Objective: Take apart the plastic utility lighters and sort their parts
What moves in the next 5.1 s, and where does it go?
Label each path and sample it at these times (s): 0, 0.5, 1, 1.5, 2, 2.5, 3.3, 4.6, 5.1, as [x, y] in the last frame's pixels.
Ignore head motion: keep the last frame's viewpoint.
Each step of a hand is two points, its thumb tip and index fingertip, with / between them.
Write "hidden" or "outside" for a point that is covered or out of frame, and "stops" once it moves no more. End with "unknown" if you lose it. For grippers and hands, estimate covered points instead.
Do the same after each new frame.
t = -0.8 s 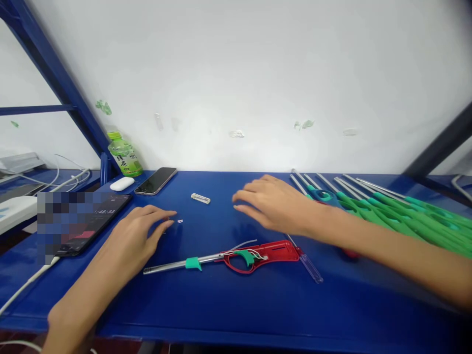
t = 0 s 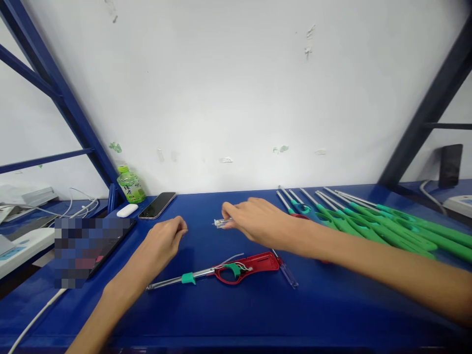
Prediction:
small clear gas tank: [222, 223] [262, 234] [265, 237] [264, 236] [264, 235] [263, 237] [259, 242] [254, 250] [257, 245]
tiny white plastic connector: [212, 236] [244, 231] [255, 235] [254, 234] [255, 235] [254, 236] hidden hidden hidden
left hand: [194, 230]/[189, 229] [242, 219]/[238, 225] [259, 230]/[253, 234] [259, 228]/[250, 236] [259, 226]/[251, 239] [259, 228]/[249, 243] [260, 228]/[244, 256] [249, 232]/[243, 255] [256, 228]/[240, 255]
right hand: [226, 228]/[227, 220] [255, 239]/[254, 238] [259, 239]/[257, 239] [260, 238]/[257, 237] [261, 239]/[257, 237] [261, 241]/[255, 238] [262, 249]/[252, 246] [270, 252]/[253, 240] [270, 244]/[253, 237]

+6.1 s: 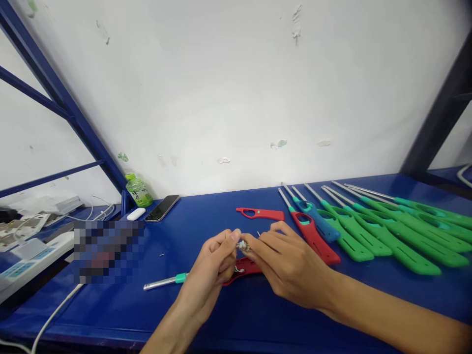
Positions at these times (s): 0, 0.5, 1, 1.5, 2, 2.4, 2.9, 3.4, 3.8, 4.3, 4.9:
tiny white plastic connector: hidden hidden hidden [239, 240] [239, 248] [239, 253] [242, 251] [238, 256] [238, 256] hidden hidden
left hand: [241, 228]/[224, 257] [242, 232]/[228, 259] [246, 236]/[227, 263] [233, 225]/[224, 255] [234, 252]/[238, 257] [233, 252]/[233, 260] [233, 251]/[236, 260] stops
right hand: [250, 252]/[240, 239] [252, 255]/[239, 242] [261, 253]/[241, 241] [252, 240]/[245, 237] [253, 246]/[246, 247] [257, 251]/[247, 250] [260, 245]/[249, 244] [255, 253]/[246, 251] [253, 253]/[246, 252] [255, 253]/[247, 253] [258, 253]/[247, 253]

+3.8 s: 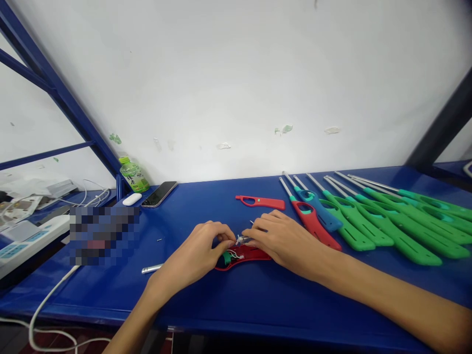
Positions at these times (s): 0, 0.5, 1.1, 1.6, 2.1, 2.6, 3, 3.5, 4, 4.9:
small clear gas tank: [246, 240] [246, 241] [245, 241] [247, 240] [247, 240] [248, 242] [248, 241] [248, 239] [250, 240] [253, 248]
left hand: [232, 239]/[236, 246] [233, 241]/[234, 245] [232, 241]/[236, 246] [232, 240]/[235, 247] [231, 241]/[236, 247] [231, 241]/[237, 247] [232, 240]/[237, 245] [231, 238]/[237, 246] [232, 238]/[239, 240] [228, 260]/[231, 252]
right hand: [252, 240]/[245, 239] [254, 241]/[246, 240] [257, 240]/[245, 240] [254, 240]/[247, 238] [254, 237]/[247, 239] [255, 236]/[248, 239] [254, 237]/[248, 237] [251, 238]/[249, 239] [258, 241]/[249, 239] [261, 249]/[253, 250]

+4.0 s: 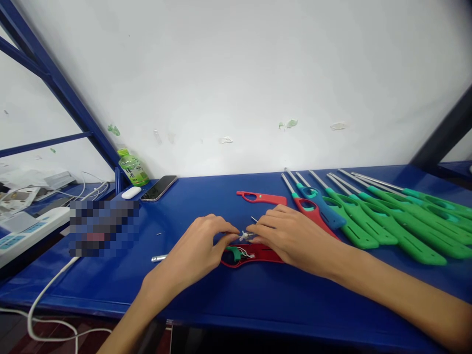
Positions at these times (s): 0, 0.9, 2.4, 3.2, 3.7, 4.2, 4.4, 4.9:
small clear gas tank: [250, 236] [254, 244] [255, 251] stops
left hand: [233, 234]/[240, 236] [228, 256]/[231, 248] [200, 248]/[213, 253] [199, 251]/[224, 253] [207, 261]/[225, 248] [235, 285]/[246, 250] [234, 291]/[244, 258] [232, 294]/[243, 261]
right hand: [258, 238]/[249, 235] [261, 246]/[254, 246] [259, 251]/[253, 252] [264, 250]/[252, 249] [268, 248]/[250, 248] stops

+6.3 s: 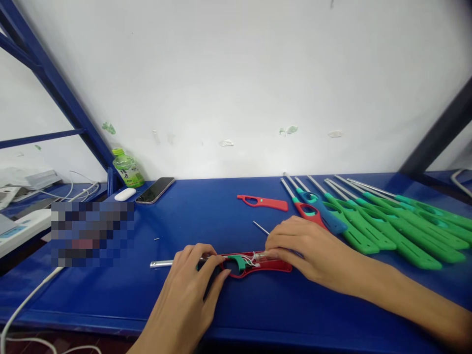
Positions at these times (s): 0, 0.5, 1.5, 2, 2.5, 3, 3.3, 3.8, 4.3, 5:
red lighter casing half: [263, 203] [263, 201] [246, 222] [272, 213] [258, 254] [254, 260] stops
left hand: [222, 266]/[227, 261] [191, 245]/[196, 239] [192, 251]/[202, 238] [195, 252]/[202, 240] [197, 258]/[207, 235] [211, 265]/[223, 250] [209, 263]/[222, 252] [205, 261]/[224, 254] [203, 262]/[227, 254] [156, 238]/[154, 238]
right hand: [268, 249]/[264, 255] [277, 210]/[270, 200] [271, 247]/[259, 231] [284, 236]/[274, 226] [281, 256]/[270, 243] [273, 265]/[261, 251] [271, 267]/[261, 252] [271, 268]/[260, 253] [290, 271]/[260, 253] [280, 273]/[260, 253]

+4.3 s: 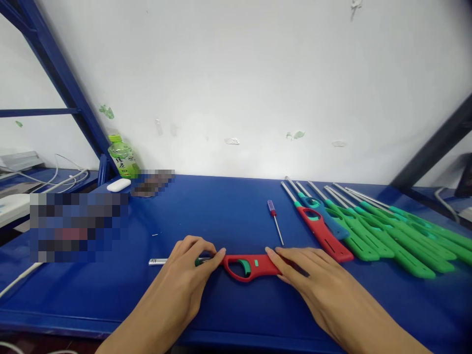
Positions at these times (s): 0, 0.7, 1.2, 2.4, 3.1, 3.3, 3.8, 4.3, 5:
red utility lighter body with metal tube: [245, 266] [244, 266] [243, 267] [242, 266] [242, 267] [242, 269] [243, 259] [266, 265] [266, 265]
screwdriver with clear purple handle: [275, 219] [275, 219] [275, 219] [275, 219] [275, 219] [275, 219] [275, 219] [275, 231] [323, 197]
tiny metal screw: [155, 235] [155, 233] [167, 234] hidden hidden hidden hidden hidden [294, 236]
left hand: [208, 261]/[232, 253] [155, 233]/[152, 233] [166, 232]/[164, 235] [212, 267]/[226, 264] [204, 277]/[231, 272] [202, 276]/[230, 269] [208, 270]/[228, 266] [240, 251]/[253, 247] [287, 220]/[282, 225]
right hand: [295, 274]/[265, 254] [286, 276]/[266, 254] [287, 280]/[268, 258] [293, 271]/[259, 264] [260, 260]/[277, 278] [260, 266]/[274, 281] [257, 251]/[271, 264] [264, 215]/[266, 203] [329, 184]/[336, 159]

